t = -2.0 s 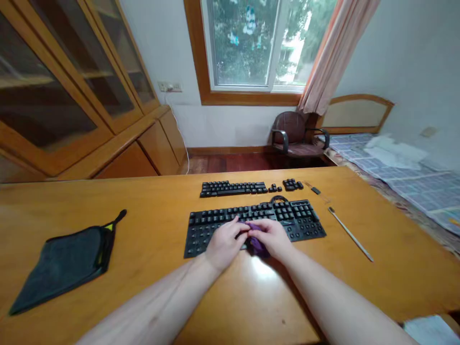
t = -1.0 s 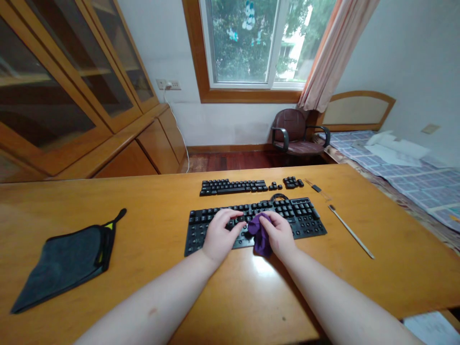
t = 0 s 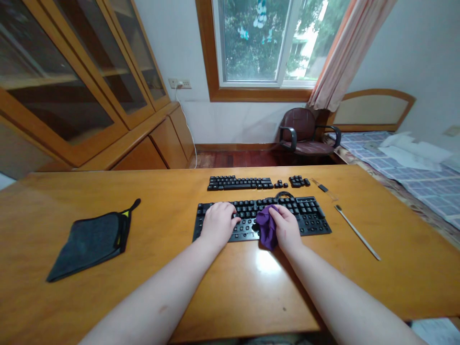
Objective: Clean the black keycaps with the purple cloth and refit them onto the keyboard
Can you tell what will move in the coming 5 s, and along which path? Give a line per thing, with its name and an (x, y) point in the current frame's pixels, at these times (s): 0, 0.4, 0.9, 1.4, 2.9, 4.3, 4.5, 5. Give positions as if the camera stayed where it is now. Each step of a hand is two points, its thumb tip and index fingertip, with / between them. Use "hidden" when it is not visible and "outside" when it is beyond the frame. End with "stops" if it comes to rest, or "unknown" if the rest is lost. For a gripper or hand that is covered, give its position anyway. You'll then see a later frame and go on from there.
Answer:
left hand: (239, 219)/(235, 215) (239, 218)/(236, 215) (237, 218)/(239, 214) (236, 218)/(239, 217) (235, 218)/(236, 220) (236, 174)/(233, 176) (238, 176)/(235, 177) (255, 200)/(255, 196)

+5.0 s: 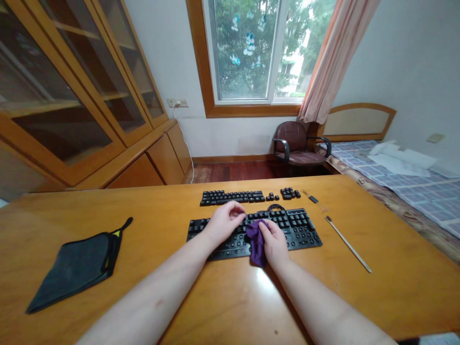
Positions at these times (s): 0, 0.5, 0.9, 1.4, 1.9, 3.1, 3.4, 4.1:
purple cloth: (257, 242) (256, 244) (239, 249) (236, 250) (238, 252) stops
black keycap: (244, 215) (239, 241) hidden hidden hidden hidden (232, 232) (233, 233)
left hand: (245, 215)/(246, 211) (235, 243)/(241, 237) (232, 242)/(234, 235) (230, 236)/(232, 232) (233, 237)/(233, 233) (235, 242)/(235, 233) (232, 238)/(234, 226) (231, 238)/(231, 227)
right hand: (259, 223)/(255, 222) (261, 240)/(253, 230) (245, 236)/(236, 229) (236, 238)/(233, 229) (239, 239)/(236, 238) (238, 234)/(237, 232) stops

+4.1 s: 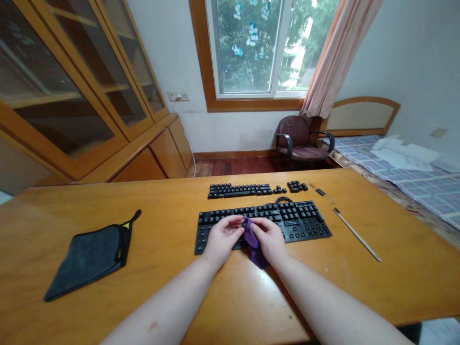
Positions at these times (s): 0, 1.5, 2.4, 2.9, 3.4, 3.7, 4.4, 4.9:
black keycap: (244, 224) (246, 225) (242, 228) (240, 229) (242, 232) (236, 223) stops
left hand: (243, 229)/(242, 218) (245, 230)/(244, 222) (244, 233)/(244, 221) (242, 232)/(243, 225) (244, 234)/(244, 233) (239, 227)/(239, 220) (231, 225)/(235, 217) (233, 226)/(235, 221)
right hand: (250, 225)/(247, 221) (250, 227)/(248, 226) (247, 228)/(253, 227) (250, 223)/(257, 225) (251, 223)/(258, 224) (264, 215)/(268, 218) stops

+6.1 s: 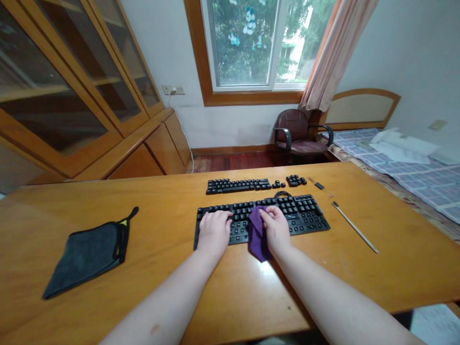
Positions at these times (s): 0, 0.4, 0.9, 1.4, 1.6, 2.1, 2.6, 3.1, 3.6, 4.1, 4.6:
black keycap: hidden hidden hidden hidden hidden hidden hidden hidden hidden (239, 210) (245, 218)
left hand: (229, 220)/(233, 216) (230, 221)/(233, 216) (235, 226)/(235, 219) (235, 224)/(235, 218) (233, 210)/(232, 205) (229, 177)/(228, 176) (232, 177)/(229, 177) (231, 179)/(228, 179) (235, 169)/(235, 171) (237, 206)/(236, 206) (246, 221)/(246, 217)

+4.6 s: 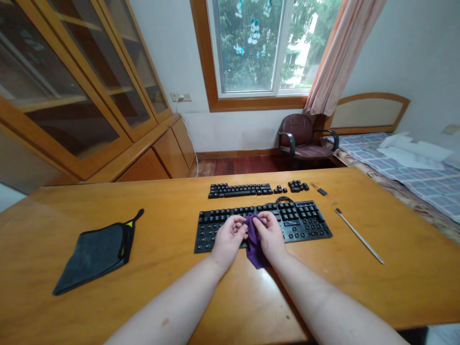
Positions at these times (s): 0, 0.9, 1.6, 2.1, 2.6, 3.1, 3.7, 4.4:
right hand: (254, 218)/(257, 219) (257, 219)/(257, 215) (250, 224)/(249, 219) (249, 226)/(246, 218) (251, 224)/(248, 221) (252, 222)/(249, 223) (252, 221)/(251, 218) (249, 225)/(246, 218)

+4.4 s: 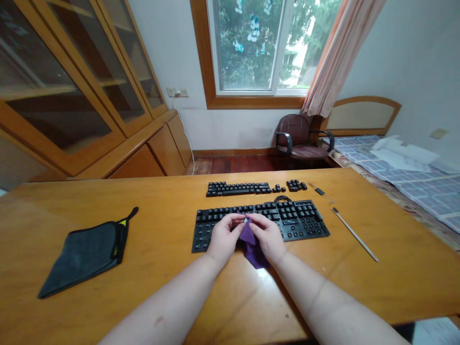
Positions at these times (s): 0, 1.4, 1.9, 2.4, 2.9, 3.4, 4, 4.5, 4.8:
black keycap: (247, 219) hidden hidden (246, 220) (231, 214) (224, 220) stops
left hand: (244, 224)/(244, 216) (247, 229)/(250, 222) (248, 228)/(249, 222) (244, 225)/(247, 215) (232, 219)/(233, 208) (224, 223)/(229, 218) stops
right hand: (249, 224)/(245, 217) (250, 222)/(250, 223) stops

